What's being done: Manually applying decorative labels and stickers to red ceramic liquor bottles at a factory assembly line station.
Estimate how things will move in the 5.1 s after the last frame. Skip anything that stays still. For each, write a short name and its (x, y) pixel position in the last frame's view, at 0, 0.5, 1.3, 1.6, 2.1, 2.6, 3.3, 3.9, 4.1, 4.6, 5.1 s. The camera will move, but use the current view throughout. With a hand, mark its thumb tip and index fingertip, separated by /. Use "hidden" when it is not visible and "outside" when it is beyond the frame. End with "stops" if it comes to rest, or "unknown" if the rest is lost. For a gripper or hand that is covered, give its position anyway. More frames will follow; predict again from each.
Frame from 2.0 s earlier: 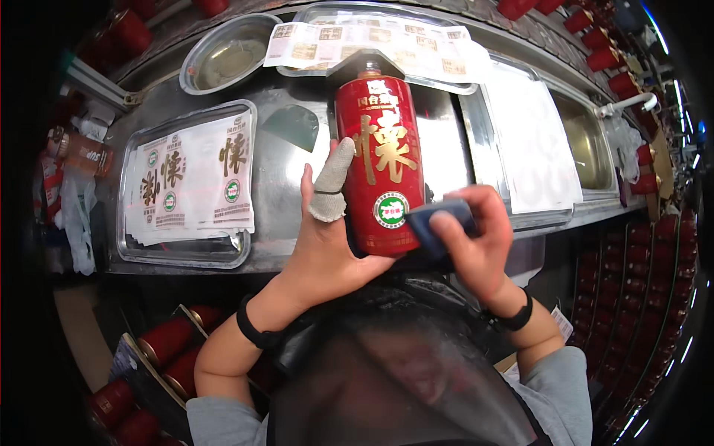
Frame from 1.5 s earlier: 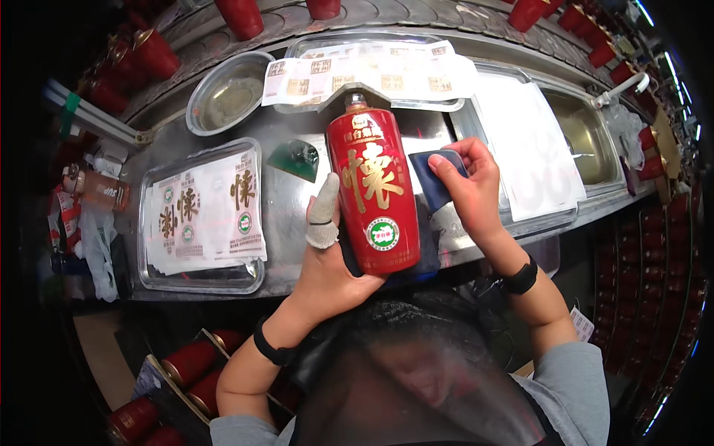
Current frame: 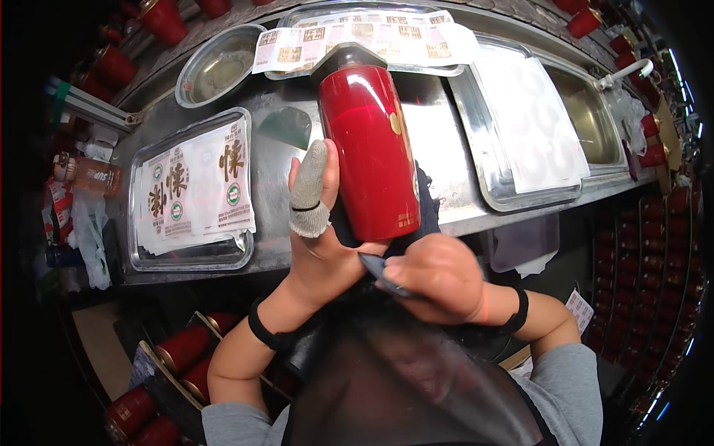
dark blue squeegee: (386, 275) (402, 263) (406, 112) (424, 247) (466, 139) (473, 117) (479, 98) (488, 100) (469, 101) (479, 99) (488, 97)
gold square decal: (438, 50) (438, 50) (438, 50) (438, 50) (438, 50) (444, 52) (463, 56) (469, 58) (464, 57) (476, 53) (482, 74)
left hand: (386, 232)/(332, 149) (381, 233)/(336, 148) (384, 234)/(342, 152) (403, 230)/(388, 162) (375, 236)/(338, 155) (404, 232)/(425, 172) (400, 230)/(420, 168) (402, 241)/(414, 167) (386, 233)/(344, 145) unknown
right hand: (385, 284)/(390, 275) (418, 267)/(415, 259) (387, 105)/(400, 97) (410, 223)/(428, 211) (468, 120)/(467, 107) (450, 60)/(482, 52) (464, 61)/(466, 71) (479, 54)/(486, 77) (457, 62)/(466, 77) (484, 62)/(483, 66) (483, 70)/(484, 72)

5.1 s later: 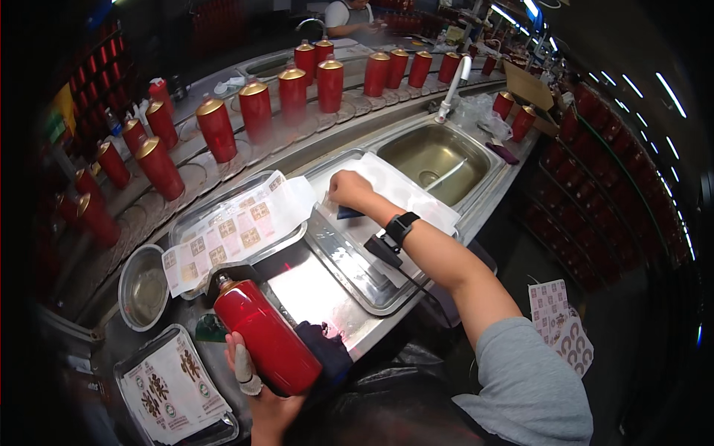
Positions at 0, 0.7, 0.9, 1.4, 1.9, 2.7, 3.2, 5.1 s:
dark blue squeegee: (349, 211) (356, 307) (311, 312) (307, 316) hidden hidden hidden (238, 318)
gold square decal: (330, 202) (279, 344) (254, 326) (256, 316) (252, 318) (252, 318) (252, 317) hidden
left hand: (311, 377)/(240, 343) (314, 370)/(235, 332) (320, 378)/(236, 334) (274, 341)/(229, 315) (272, 344)/(236, 314) (260, 334)/(227, 309) (260, 335)/(227, 311) (232, 345)/(234, 317)
right hand: (332, 194)/(334, 194) (295, 327)/(285, 319) (257, 322)/(250, 313) (255, 293)/(256, 275) (250, 301)/(252, 278) (259, 316)/(259, 285) (259, 318)/(260, 286) (255, 337)/(245, 336)

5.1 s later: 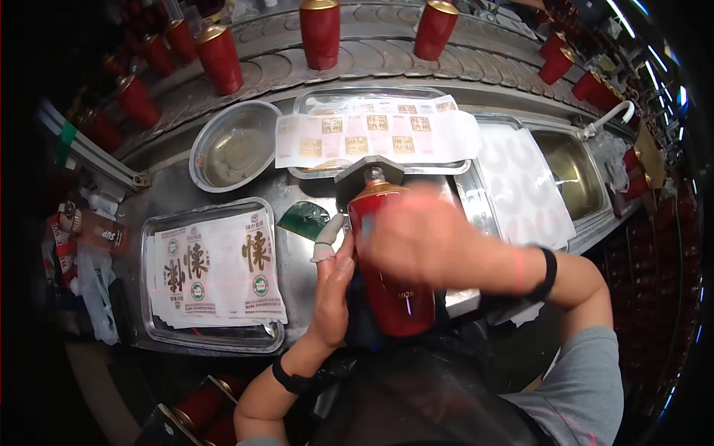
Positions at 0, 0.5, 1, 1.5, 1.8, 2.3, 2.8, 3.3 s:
red ceramic liquor bottle: (393, 265) (401, 258) (404, 251) (384, 266) (368, 249) (383, 257) (383, 254) (384, 319)
dark blue squeegee: (369, 227) (436, 192) (433, 312) (432, 262) (430, 234) (427, 194) hidden hidden
gold square decal: hidden (393, 233) (394, 232) (373, 231) (358, 235) (367, 233) (378, 227) (379, 293)
left hand: (342, 256)/(350, 222) (379, 259)/(370, 199) (390, 321)/(386, 256) (352, 244)/(342, 194) (306, 247)/(302, 222) (329, 206)/(330, 179) (359, 192)/(356, 181) (315, 253)/(312, 246)
right hand: (394, 261)/(388, 256) (423, 207)/(429, 199) (432, 328)/(431, 309) (394, 204)/(404, 190) (391, 367)/(395, 351) (420, 204)/(432, 177) (441, 284)/(443, 264) (434, 349)/(418, 294)

